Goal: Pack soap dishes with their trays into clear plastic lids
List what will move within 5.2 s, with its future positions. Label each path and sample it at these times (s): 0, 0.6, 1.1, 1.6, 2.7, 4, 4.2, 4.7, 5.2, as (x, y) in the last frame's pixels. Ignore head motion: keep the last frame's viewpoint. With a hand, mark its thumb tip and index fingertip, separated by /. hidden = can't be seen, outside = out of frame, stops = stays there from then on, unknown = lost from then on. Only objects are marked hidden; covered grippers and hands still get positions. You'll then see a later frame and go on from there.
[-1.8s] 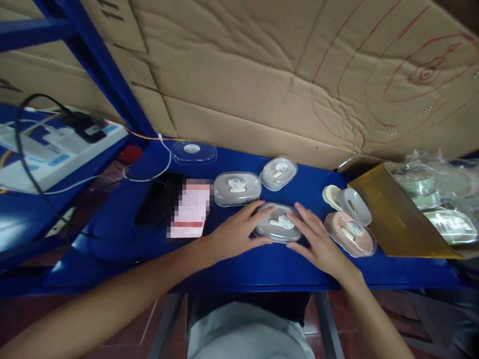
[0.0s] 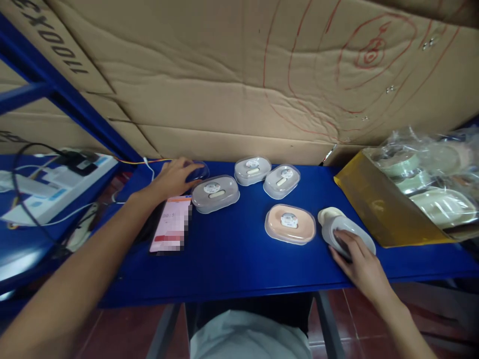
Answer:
grey soap dish: (349, 237) (338, 269) (290, 266) (266, 239) (242, 234) (276, 224) stops
peach soap dish: (290, 224) (290, 224) (290, 224) (290, 224) (290, 224) (333, 201) (337, 199) stops
clear plastic lid: (283, 178) (283, 178) (283, 178) (283, 178) (283, 178) (283, 178) (283, 178) (283, 178) (295, 177)
clear plastic lid: (192, 171) (197, 167) (236, 204) (244, 198) (241, 230) (278, 203) (273, 202) (282, 195) (273, 208)
clear plastic lid: (214, 190) (214, 190) (214, 190) (214, 190) (214, 190) (214, 190) (220, 190) (219, 174) (201, 173)
clear plastic lid: (290, 221) (290, 221) (290, 221) (290, 221) (290, 221) (333, 198) (338, 195) stops
cream drip tray: (329, 217) (319, 245) (261, 250) (243, 245) hidden hidden hidden hidden hidden
left hand: (198, 178)/(200, 165) (204, 172)/(200, 156) (241, 221)/(245, 188) (248, 216)/(249, 183) (242, 253)/(249, 226) (261, 211)/(266, 187) (225, 204)/(220, 179) (221, 179)/(220, 164) (258, 172)/(255, 160)
right hand: (333, 246)/(332, 230) (330, 289)/(316, 277) (297, 291)/(273, 286) (269, 258)/(254, 241) (264, 257)/(258, 230) (305, 223)/(304, 200) (271, 216)/(265, 196) (291, 185)/(280, 177) (292, 180)/(288, 173)

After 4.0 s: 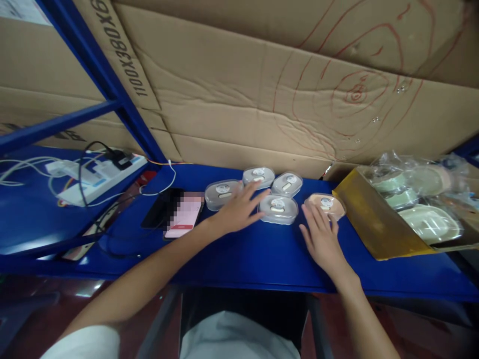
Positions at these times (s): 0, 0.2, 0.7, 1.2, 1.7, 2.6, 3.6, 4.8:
grey soap dish: (287, 185) (287, 185) (287, 185) (287, 185) (287, 185) (287, 185) (287, 184) (312, 183)
grey soap dish: (222, 195) (222, 195) (222, 195) (222, 195) (222, 195) (235, 194) (241, 191) (212, 168)
clear plastic lid: (287, 182) (287, 182) (287, 182) (295, 185) (305, 182) (306, 182) (306, 182) hidden
clear plastic lid: (222, 191) (230, 190) (230, 177) (216, 175) (216, 175) (216, 175) (216, 175) hidden
clear plastic lid: (258, 175) (258, 175) (258, 175) (262, 175) (241, 171) (235, 175) stops
left hand: (263, 211)/(269, 191) (232, 203)/(230, 182) (232, 181)/(231, 169) (263, 179)/(261, 169) (249, 177)/(248, 167) (241, 206)/(244, 198) (240, 199)/(240, 196) (207, 179)/(209, 173)
right hand: (302, 226)/(301, 204) (272, 217)/(267, 199) (291, 191)/(282, 184) (293, 188)/(290, 183) (298, 183)/(295, 176) (320, 194)/(317, 188) (299, 190)/(293, 187) (257, 182)/(258, 182)

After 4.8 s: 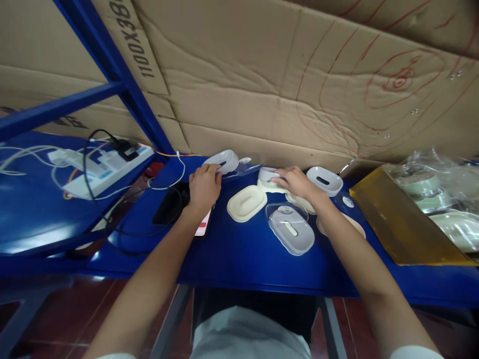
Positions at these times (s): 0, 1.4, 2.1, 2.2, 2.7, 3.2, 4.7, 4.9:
grey soap dish: (270, 177) (304, 176) stops
grey soap dish: (291, 229) (294, 225) (292, 214) (290, 212) (285, 212) (280, 207) (280, 231) (283, 234)
peach soap dish: (344, 227) (356, 203) (353, 215) stops
clear plastic lid: (286, 213) (280, 210) hidden hidden hidden (260, 186) (266, 181) (266, 181)
cream drip tray: hidden hidden (291, 236) (290, 236) (298, 235) (303, 243) hidden hidden
left hand: (219, 174)/(220, 168) (294, 243)/(299, 231) (288, 217)/(291, 205) (284, 218)/(286, 203) (263, 208)/(282, 207) (267, 201)/(273, 206) (267, 247)/(282, 230) (264, 250)/(275, 232)
right hand: (271, 179)/(271, 179) (349, 215)/(344, 204) (291, 251)/(304, 224) (291, 252)/(300, 225) (295, 246)/(294, 233) (324, 256)/(308, 244) (294, 248)/(288, 245) (290, 250)/(289, 249)

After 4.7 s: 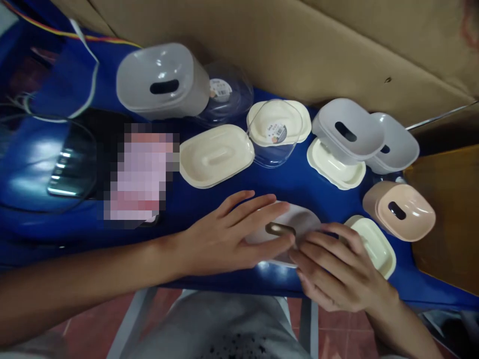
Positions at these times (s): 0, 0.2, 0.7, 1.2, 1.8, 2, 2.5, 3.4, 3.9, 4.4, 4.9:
grey soap dish: (283, 232) (287, 232) (282, 225) (281, 233) (284, 242) (282, 232) (284, 214) (278, 216) (277, 214) (276, 213) (306, 188)
clear plastic lid: (274, 133) (274, 133) (274, 133) (274, 133) (301, 186) (311, 184) (286, 210) (280, 212) (278, 211) (278, 210) (308, 184)
cream drip tray: (216, 156) (216, 156) (216, 156) (216, 156) (216, 156) (216, 156) (216, 156) (216, 156) (216, 156) (216, 156) (233, 150)
left hand: (258, 245)/(288, 238) (255, 244)/(276, 228) (256, 238)/(282, 217) (253, 249)/(276, 225) (254, 257)/(278, 237) (255, 247)/(278, 223) (265, 238)/(270, 182) (263, 237)/(280, 181) (262, 234)/(283, 184) (263, 232)/(282, 186) (244, 183)/(248, 153)
right hand: (301, 266)/(292, 257) (294, 259)/(291, 254) (300, 252)/(297, 253) (307, 198)/(295, 171) (285, 205)/(296, 167) (302, 206)/(314, 163) (285, 238)/(284, 191) (270, 242)/(254, 212) (271, 239)/(255, 210) (269, 238)/(255, 210) (301, 207)/(294, 179)

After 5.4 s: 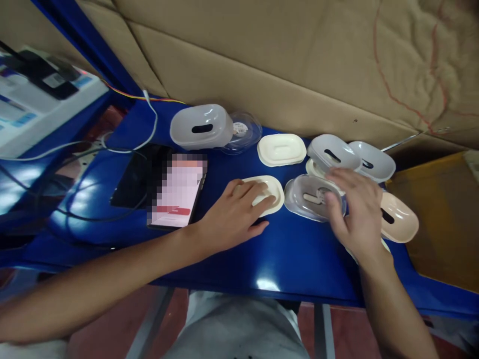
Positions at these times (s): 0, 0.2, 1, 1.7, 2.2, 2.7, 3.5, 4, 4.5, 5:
grey soap dish: (333, 155) (332, 157) (338, 155) (264, 204) (262, 205) (261, 205) (274, 211) (269, 208) (272, 207) (273, 204)
clear plastic lid: (242, 132) (242, 132) (242, 132) (242, 132) (242, 132) (255, 135) (272, 200) (269, 202) (271, 202) (272, 198)
left hand: (264, 218)/(274, 201) (261, 217)/(269, 191) (247, 218)/(266, 173) (246, 222)/(274, 191) (241, 163)/(243, 124) (264, 160)/(259, 126) (258, 220)/(292, 185) (257, 227)/(282, 201) (266, 228)/(282, 197) (268, 224)/(282, 194)
right hand: (325, 197)/(319, 178) (343, 180)/(339, 161) (350, 185)/(344, 169) (279, 230)/(267, 222) (276, 231)/(267, 219) (277, 231)/(266, 220) (300, 222)/(301, 202) (281, 228)/(275, 212) (278, 232)/(271, 206) (279, 228)/(271, 204)

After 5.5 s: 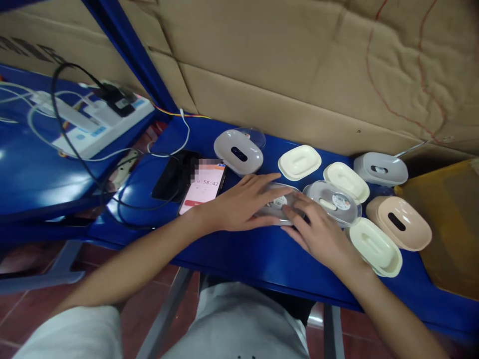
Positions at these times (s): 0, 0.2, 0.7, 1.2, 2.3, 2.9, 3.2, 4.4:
grey soap dish: (239, 152) (244, 155) (296, 149) (300, 152) stops
grey soap dish: (278, 204) (275, 205) (271, 202) (270, 197) (258, 186) stops
peach soap dish: (400, 222) (400, 222) (400, 222) (400, 222) (303, 249) (296, 251) (298, 249) (403, 235)
clear plastic lid: (278, 201) (276, 202) (271, 197) (271, 193) (259, 183) stops
clear plastic lid: hidden hidden hidden hidden (403, 208) (388, 224) (370, 262) (413, 233)
cream drip tray: (376, 246) (376, 246) (376, 246) (372, 244) (277, 261) hidden hidden hidden
left hand: (276, 217)/(291, 189) (234, 174)/(261, 154) (297, 164)/(298, 158) (277, 213)/(288, 193) (280, 269)/(310, 231) (275, 267)/(298, 239) (278, 259)/(301, 237) (282, 250)/(303, 235)
right hand: (285, 225)/(282, 207) (286, 227)/(283, 209) (284, 226)/(277, 205) (384, 238)/(381, 228) (311, 280)/(297, 262) (369, 239)/(384, 225) (361, 279)/(374, 255) (374, 230)/(373, 209)

